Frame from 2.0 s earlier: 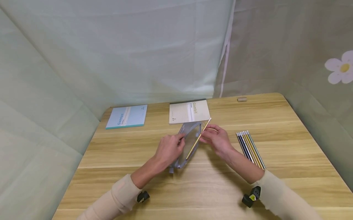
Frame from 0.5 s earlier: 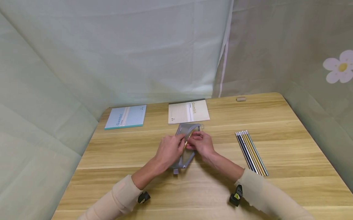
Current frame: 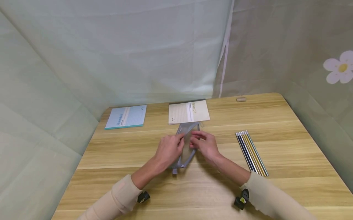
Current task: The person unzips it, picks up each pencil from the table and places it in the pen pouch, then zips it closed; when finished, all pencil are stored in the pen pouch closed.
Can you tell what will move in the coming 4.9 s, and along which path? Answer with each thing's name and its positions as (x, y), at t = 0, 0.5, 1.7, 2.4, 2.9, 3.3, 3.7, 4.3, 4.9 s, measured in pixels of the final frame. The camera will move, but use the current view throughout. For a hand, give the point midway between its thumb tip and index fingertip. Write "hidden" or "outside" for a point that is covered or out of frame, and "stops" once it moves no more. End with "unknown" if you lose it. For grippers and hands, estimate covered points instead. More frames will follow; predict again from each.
teal pencil: (258, 153) (258, 153) (258, 153) (259, 152) (257, 150) (259, 148) (256, 145) (231, 140) (209, 139)
right hand: (185, 137) (207, 131) (248, 140) (248, 142) (247, 141) (247, 139) (246, 133) (225, 129) (206, 130)

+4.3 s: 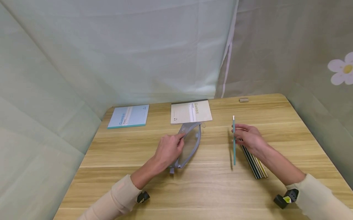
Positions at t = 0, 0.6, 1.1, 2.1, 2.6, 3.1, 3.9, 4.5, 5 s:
teal pencil: (234, 141) (211, 140) (200, 140) (192, 144) (190, 145) (189, 145) hidden hidden hidden
right hand: (227, 129) (209, 130) (198, 132) (191, 135) (188, 139) (187, 138) (198, 133) (228, 131) (244, 137)

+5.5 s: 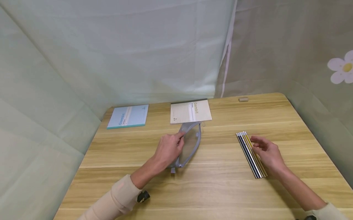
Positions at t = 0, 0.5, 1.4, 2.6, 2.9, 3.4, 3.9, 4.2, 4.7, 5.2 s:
yellow pencil: (256, 154) (256, 154) (255, 151) (240, 138) (223, 135) (203, 134) (192, 142) (189, 143) (185, 143) hidden
right hand: (246, 143) (247, 144) (247, 143) (234, 129) (218, 126) (200, 128) (189, 135) (186, 139) (184, 137) (194, 134)

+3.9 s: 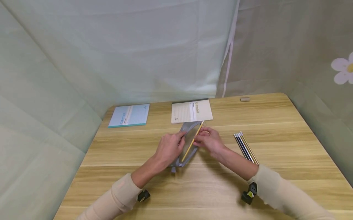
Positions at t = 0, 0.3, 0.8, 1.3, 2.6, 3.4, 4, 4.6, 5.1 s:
yellow pencil: (192, 142) (190, 143) (185, 143) hidden hidden hidden hidden hidden hidden
yellow pencil: (253, 154) (253, 154) (253, 154) (253, 154) (253, 154) (256, 154) (257, 151) (256, 147) (251, 142)
right hand: (190, 134) (187, 138) (185, 137) (194, 134) (242, 139) (243, 142) (244, 142) (244, 138) (241, 129)

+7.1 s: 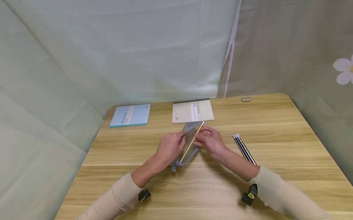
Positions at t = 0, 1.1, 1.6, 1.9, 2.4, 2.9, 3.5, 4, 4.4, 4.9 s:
right hand: (191, 134) (188, 137) (188, 136) (189, 135) (210, 128) (232, 131) (238, 141) (240, 144) stops

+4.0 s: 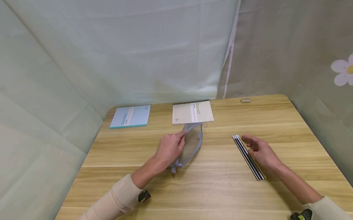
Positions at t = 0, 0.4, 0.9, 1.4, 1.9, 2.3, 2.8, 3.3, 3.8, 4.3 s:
yellow pencil: (252, 156) (252, 156) (252, 155) (253, 153) (251, 145) (239, 141) (212, 138) (194, 139) (189, 143) (189, 145)
right hand: (240, 145) (240, 145) (239, 146) (241, 144) (241, 135) (229, 130) (209, 128) (193, 131) (187, 136) (187, 138)

